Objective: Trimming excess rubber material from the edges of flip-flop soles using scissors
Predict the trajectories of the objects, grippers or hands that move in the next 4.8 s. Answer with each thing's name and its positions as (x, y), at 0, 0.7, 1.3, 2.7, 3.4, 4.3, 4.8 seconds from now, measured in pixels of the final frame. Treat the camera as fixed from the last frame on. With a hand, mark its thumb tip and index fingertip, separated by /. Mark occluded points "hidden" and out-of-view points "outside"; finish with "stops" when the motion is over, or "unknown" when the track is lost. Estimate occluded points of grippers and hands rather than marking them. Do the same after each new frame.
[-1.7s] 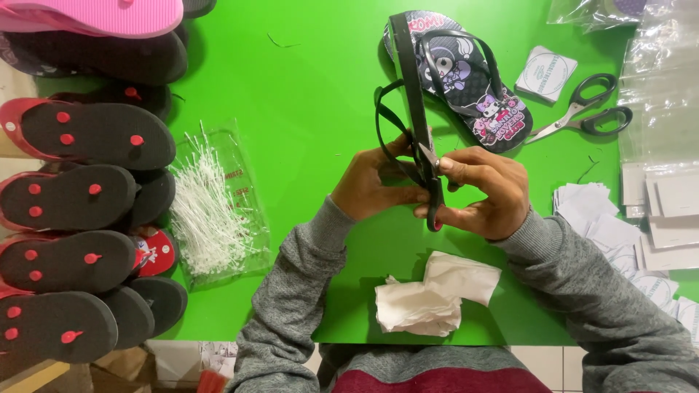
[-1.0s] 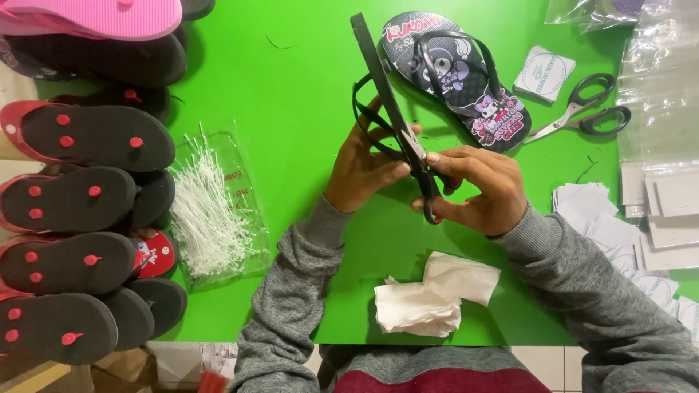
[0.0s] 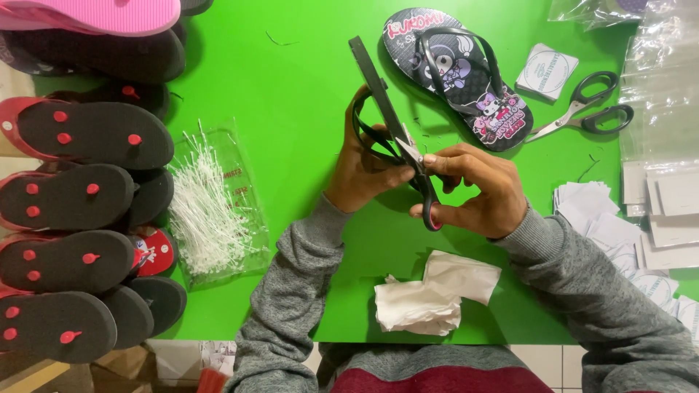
black cartoon-print flip-flop: (390, 120) (409, 141) (403, 131) (416, 173) (439, 125) (436, 128) (432, 124)
scissors with black and red handles: (422, 175) (432, 173) (449, 184) (458, 196) (481, 173) stops
left hand: (413, 172)/(367, 92) (430, 193)/(385, 104) (428, 192)/(364, 83) (444, 204)/(383, 105) (466, 175)/(410, 52) (465, 177)/(412, 58) (456, 169)/(407, 56)
right hand: (411, 205)/(422, 163) (422, 200)/(434, 157) (434, 213)/(452, 169) (447, 249)/(469, 183) (459, 227)/(498, 159) (462, 235)/(499, 155) (457, 237)/(494, 160)

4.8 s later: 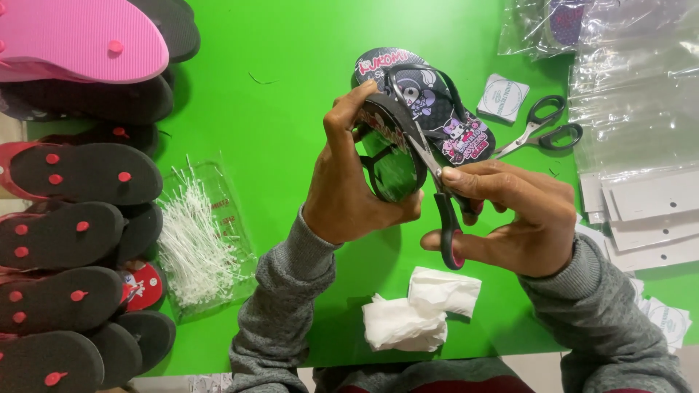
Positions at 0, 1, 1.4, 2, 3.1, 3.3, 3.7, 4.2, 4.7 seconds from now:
left hand: (422, 188)/(366, 94) (422, 186)/(370, 96) (420, 187)/(375, 98) (415, 181)/(373, 99) (399, 166)/(372, 103) (395, 162)/(379, 108) (389, 156)/(379, 106) (394, 154)/(391, 113) (393, 150)/(384, 109)
right hand: (427, 251)/(451, 179) (429, 248)/(453, 178) (433, 242)/(456, 178) (434, 250)/(457, 183) (439, 255)/(451, 193) (440, 263)/(454, 196) (439, 258)/(449, 194) (443, 247)/(450, 185) (443, 261)/(451, 191)

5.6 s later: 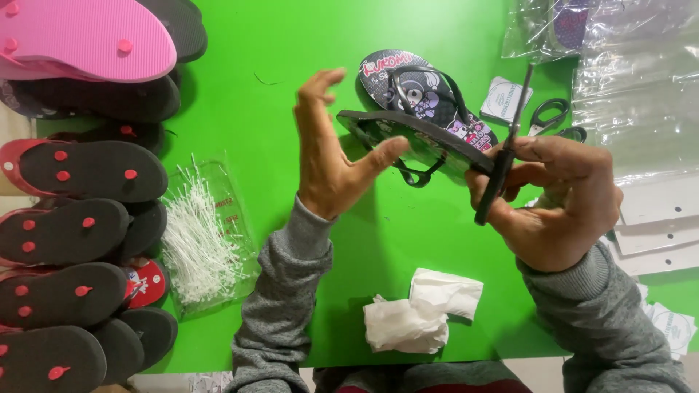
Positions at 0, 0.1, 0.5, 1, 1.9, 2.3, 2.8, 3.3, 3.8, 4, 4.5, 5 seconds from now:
black cartoon-print flip-flop: (419, 138) (425, 131) (399, 123) (334, 99) (333, 91) (334, 87) (340, 93) (338, 92) (347, 92) (352, 92) (361, 93) (379, 94)
scissors with black and red handles: (506, 153) (521, 149) (479, 182) (419, 192) (411, 190) (412, 190) (411, 193) (409, 193) (411, 194) (414, 194) (417, 193) (423, 190)
left hand: (407, 154)/(349, 82) (380, 125)/(341, 118) (389, 135)/(411, 108) (329, 110)/(334, 65) (341, 109)/(345, 79) (342, 115)/(329, 59) (348, 121)/(324, 55) (350, 128)/(320, 54) (364, 140)/(325, 55) (372, 143)/(327, 56) (385, 155)/(333, 56) (405, 168)/(348, 56)
right hand: (478, 168)/(533, 149) (492, 161)/(548, 149) (448, 206)/(490, 179) (407, 219)/(428, 193) (404, 230)/(413, 182) (411, 225)/(413, 178) (403, 235)/(411, 179) (402, 235)/(410, 182) (401, 239)/(412, 183) (406, 241)/(414, 184) (406, 240)/(416, 182) (409, 243)/(425, 180)

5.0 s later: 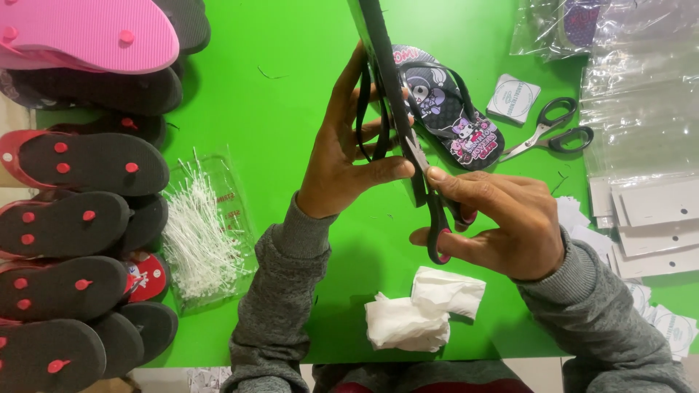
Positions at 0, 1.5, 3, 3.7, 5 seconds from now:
black cartoon-print flip-flop: (388, 90) (424, 103) (416, 131) (427, 143) (432, 166)
scissors with black and red handles: (430, 188) (450, 178) (442, 187) (451, 185) (451, 183)
left hand: (413, 165)/(357, 50) (442, 200)/(402, 75) (432, 188)/(415, 126) (442, 196)/(423, 137) (447, 201)/(409, 72)
right hand: (415, 242)/(433, 179) (425, 234)/(454, 168) (427, 235)/(447, 176) (442, 232)/(456, 174) (433, 232)/(455, 172)

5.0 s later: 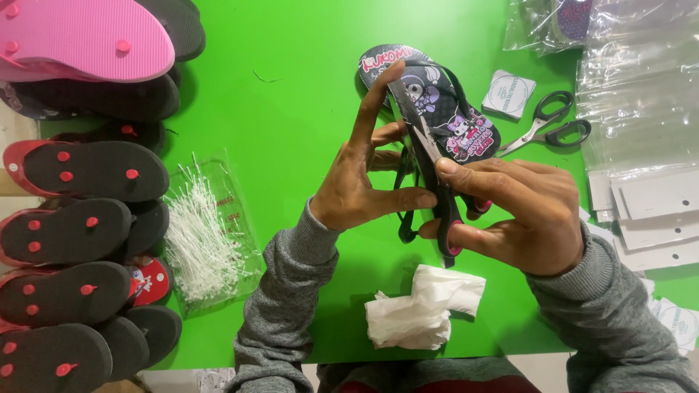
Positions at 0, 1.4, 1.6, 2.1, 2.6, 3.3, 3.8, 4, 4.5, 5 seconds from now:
black cartoon-print flip-flop: (422, 164) (399, 147) (391, 144) (383, 137) (378, 131) (364, 110) (358, 94) (366, 89) (331, 124) (326, 126)
scissors with black and red handles: (442, 180) (448, 207) (445, 207) (438, 209) (435, 203) (428, 203) (429, 202) (430, 200) (472, 181) (492, 165)
left hand: (438, 198)/(395, 71) (419, 181)/(381, 84) (417, 181)/(376, 82) (413, 170)/(376, 91) (404, 163)/(388, 101) (405, 149)/(388, 105) (388, 132)/(395, 112) (395, 133)/(404, 119) (332, 179)/(248, 69) (270, 131)/(264, 52)
right hand: (426, 230)/(446, 169) (431, 272)/(452, 195) (429, 268)/(446, 196) (425, 267)/(434, 199) (425, 260)/(433, 192) (419, 268)/(424, 195) (420, 268)/(426, 191) (419, 262)/(427, 191) (445, 238)/(483, 169) (457, 196)/(510, 149)

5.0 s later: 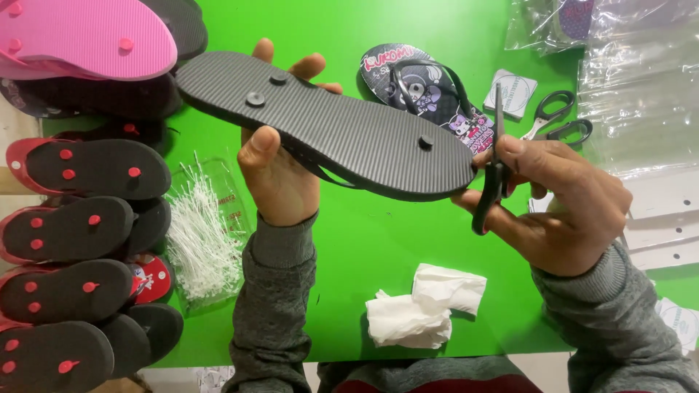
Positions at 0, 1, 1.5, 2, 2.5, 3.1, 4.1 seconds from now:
black cartoon-print flip-flop: (328, 126) (313, 95) (310, 84) (300, 100) (293, 97) (278, 82) (345, 97)
scissors with black and red handles: (494, 164) (427, 188) (427, 186) (435, 165) (436, 161) (434, 160) (438, 167)
left hand: (272, 130)/(266, 51) (311, 108)/(331, 98) (326, 108)/(317, 85) (340, 113)/(295, 79) (341, 114)/(271, 73) (350, 115)/(272, 67) (360, 126)/(330, 81)
right hand: (458, 195)/(511, 148) (421, 238)/(429, 179) (422, 229)/(426, 176) (418, 205)/(439, 154) (421, 193)/(438, 150) (418, 200)/(434, 148) (425, 219)/(441, 157)

